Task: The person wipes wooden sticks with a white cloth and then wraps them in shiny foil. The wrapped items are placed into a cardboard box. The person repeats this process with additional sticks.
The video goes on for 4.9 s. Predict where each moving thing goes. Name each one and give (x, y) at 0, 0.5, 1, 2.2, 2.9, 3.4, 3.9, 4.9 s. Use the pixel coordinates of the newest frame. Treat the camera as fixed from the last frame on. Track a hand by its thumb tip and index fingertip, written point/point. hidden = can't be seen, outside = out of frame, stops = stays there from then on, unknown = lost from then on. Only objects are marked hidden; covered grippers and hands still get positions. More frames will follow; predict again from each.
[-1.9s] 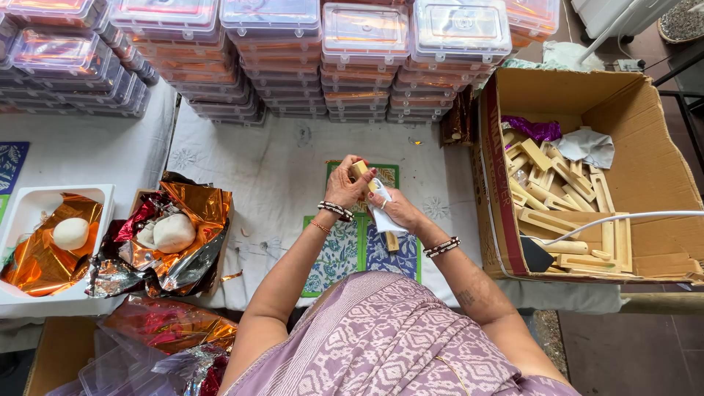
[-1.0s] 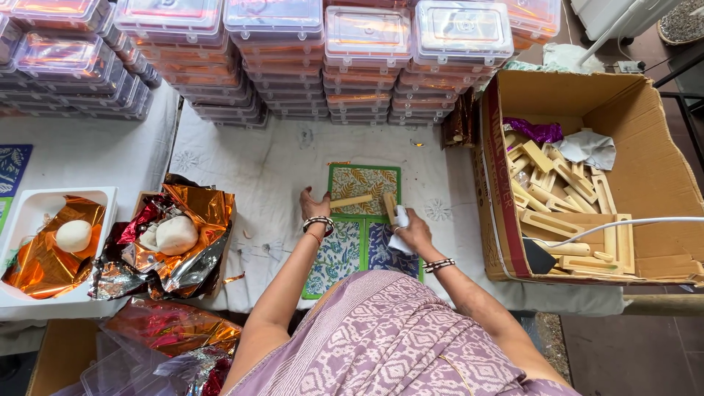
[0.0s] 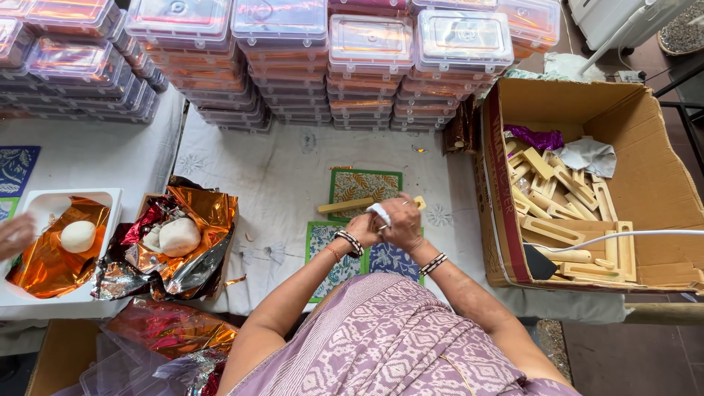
pale wooden stick: (400, 211) (393, 199) (377, 234) (388, 201) (374, 222) (398, 210) (396, 194) (369, 197)
white cloth: (380, 213) (391, 219) (394, 240) (391, 210) (403, 227) (391, 212) (402, 194) (430, 196)
left hand: (384, 239)/(374, 222) (386, 237)/(379, 215) (370, 233)/(373, 222) (384, 218)/(385, 211) (364, 231)/(359, 215) (383, 226)/(385, 223) (393, 206)/(391, 200) (365, 216)/(361, 202)
right hand: (374, 212)/(376, 207) (387, 204)/(389, 198) (384, 248)/(382, 234) (386, 198)/(382, 193) (392, 228)/(390, 218) (378, 219)/(379, 207) (403, 182)/(392, 180) (419, 201)/(426, 192)

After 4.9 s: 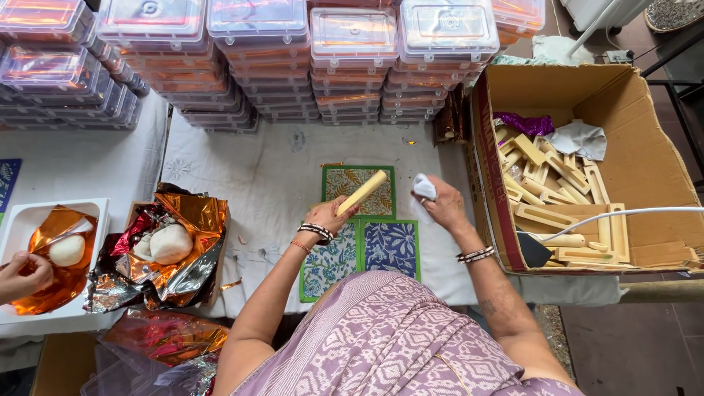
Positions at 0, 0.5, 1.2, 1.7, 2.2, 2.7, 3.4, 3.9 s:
pale wooden stick: (340, 202) (340, 202) (340, 202) (340, 202) (340, 202) (347, 205) (383, 187) (375, 174)
pale wooden stick: (362, 192) (382, 220) (389, 210) (364, 201) (341, 192) (345, 196) (395, 178) (393, 171)
white cloth: (424, 188) (402, 207) (390, 218) (394, 223) (403, 233) (404, 233) (388, 191) (389, 194)
left hand: (359, 212)/(354, 197) (376, 210)/(375, 232) (372, 217)/(361, 197) (357, 193)/(355, 189) (331, 197)/(323, 190) (338, 221)/(329, 201) (381, 208)/(376, 198) (379, 195)/(376, 191)
right hand: (413, 194)/(419, 184) (395, 199)/(400, 195) (384, 209)/(383, 203) (384, 223)/(381, 214) (396, 232)/(407, 207) (404, 232)/(403, 217) (393, 177)/(398, 172) (392, 184)/(385, 180)

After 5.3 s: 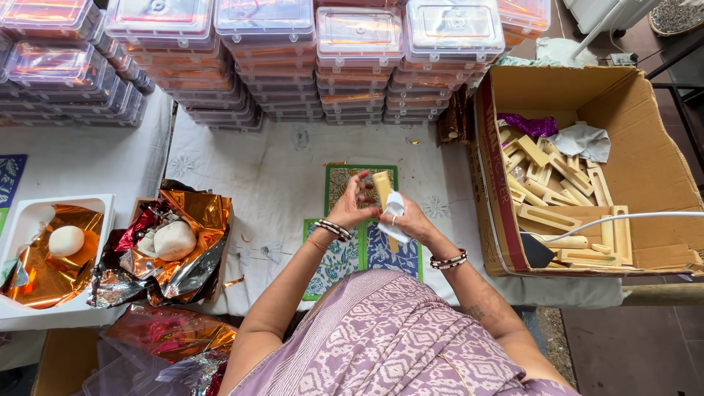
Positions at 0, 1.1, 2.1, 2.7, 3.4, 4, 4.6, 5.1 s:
pale wooden stick: (383, 195) (352, 196) (340, 203) (346, 197) (373, 189) (394, 201) (384, 210) (366, 211)
pale wooden stick: (391, 220) (359, 204) (385, 210) (363, 220) stops
white cloth: (393, 216) (413, 218) (381, 216) (420, 217) (399, 199) (410, 204) (443, 201) (422, 236)
left hand: (382, 211)/(367, 175) (350, 205)/(344, 197) (369, 220)/(368, 188) (334, 216)/(332, 198) (357, 203)/(356, 205) (377, 216)/(375, 219) (370, 225)/(367, 220) (349, 228)/(346, 218)
right hand: (381, 218)/(383, 200) (403, 217)/(425, 192) (376, 222)/(379, 204) (415, 225)/(425, 209) (391, 206)/(404, 190) (408, 195)/(405, 194) (435, 195)/(436, 192) (421, 247)/(421, 222)

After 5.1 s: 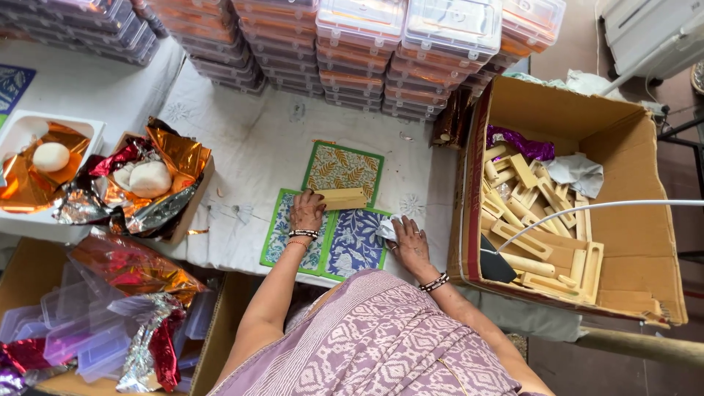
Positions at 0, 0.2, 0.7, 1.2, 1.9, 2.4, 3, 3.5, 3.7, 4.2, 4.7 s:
white cloth: (387, 229) (385, 228) (348, 213) stops
shiny silver foil sheet: (88, 205) (88, 205) (88, 205) (88, 205) (86, 201) (90, 205) (91, 198) (94, 202) (94, 198) (70, 188) (61, 187)
left hand: (322, 207)/(321, 197) (321, 207)/(320, 193) (281, 192)/(281, 182) (128, 176)/(117, 170) (78, 196)/(73, 200) (75, 207)/(77, 211) (69, 190)/(67, 198) (81, 208)/(81, 212) (78, 199)/(79, 203) (25, 175)/(25, 187) (63, 193)/(55, 204)

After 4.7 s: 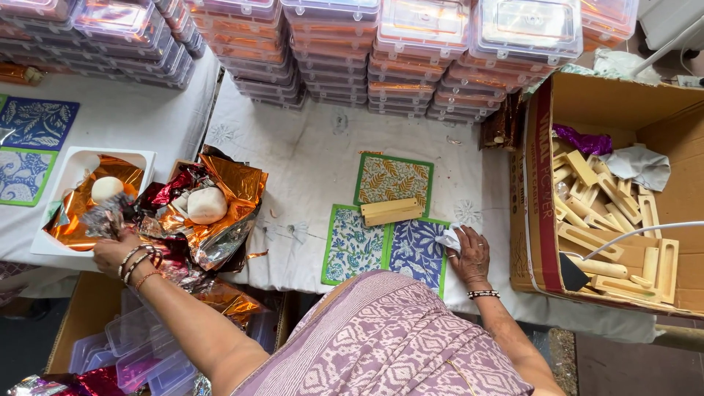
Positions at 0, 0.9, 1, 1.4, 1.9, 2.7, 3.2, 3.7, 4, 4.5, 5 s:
pale wooden stick: (391, 207) hidden hidden hidden hidden (401, 209) (453, 187) (398, 204) (409, 198) (443, 186) (424, 181)
pale wooden stick: (393, 217) hidden hidden hidden hidden (399, 216) (445, 190) (394, 212) (399, 208) (407, 202) (417, 179)
shiny silver foil sheet: (130, 228) (358, 164) (373, 174) (388, 193) (383, 192) (351, 177) (401, 200) stops
left hand: (129, 232)/(123, 244) (331, 145)/(327, 145) (342, 163)/(319, 145) (350, 202)/(333, 200) (363, 209)/(361, 206) (326, 194)/(326, 185) (372, 208)/(363, 198) (365, 211)/(365, 195) (374, 205)/(378, 187) (390, 208)/(391, 197) (411, 204)/(412, 197)
right hand: (449, 248)/(456, 228) (449, 247)/(455, 227) (449, 247)/(456, 227) (444, 247)/(456, 227) (411, 225)/(420, 210) (408, 227)/(411, 207) (441, 205)/(459, 190) (407, 226)/(409, 209) (420, 206)/(419, 203) (443, 194)/(438, 194) (415, 197)/(411, 191)

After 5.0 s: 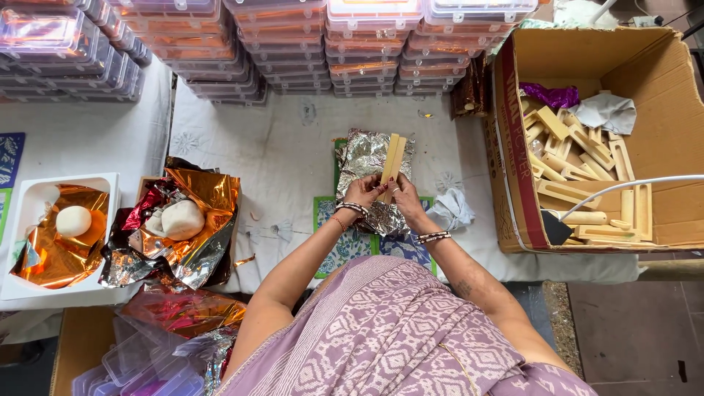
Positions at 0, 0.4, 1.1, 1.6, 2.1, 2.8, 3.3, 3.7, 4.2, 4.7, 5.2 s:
pale wooden stick: (397, 161) (386, 170) (381, 182) (382, 167) (364, 185) (363, 182) (365, 182) (375, 173) (372, 178) stops
pale wooden stick: (389, 160) (379, 173) (377, 188) (379, 171) (361, 193) (361, 192) (362, 187) (370, 180) (369, 185) hidden hidden
shiny silver foil sheet: (375, 180) (375, 180) (372, 177) (370, 164) stops
left hand: (387, 186)/(387, 178) (359, 185)/(353, 163) (358, 221)/(366, 215) (364, 203)/(363, 195) (339, 202)/(341, 197) (340, 196)/(342, 194) (351, 195)/(351, 194) (364, 201)/(365, 197) (360, 191)/(362, 189) (369, 208)/(370, 196) (367, 187)/(370, 183)
right hand: (389, 178)/(385, 172) (386, 187)/(393, 180) (393, 199)/(398, 188) (389, 184)/(396, 171) (377, 197)/(379, 180) (375, 194)/(376, 177) (378, 197)/(377, 177) (385, 188)/(386, 171) (385, 190)/(383, 172) (382, 200)/(377, 175) (378, 200)/(379, 174)

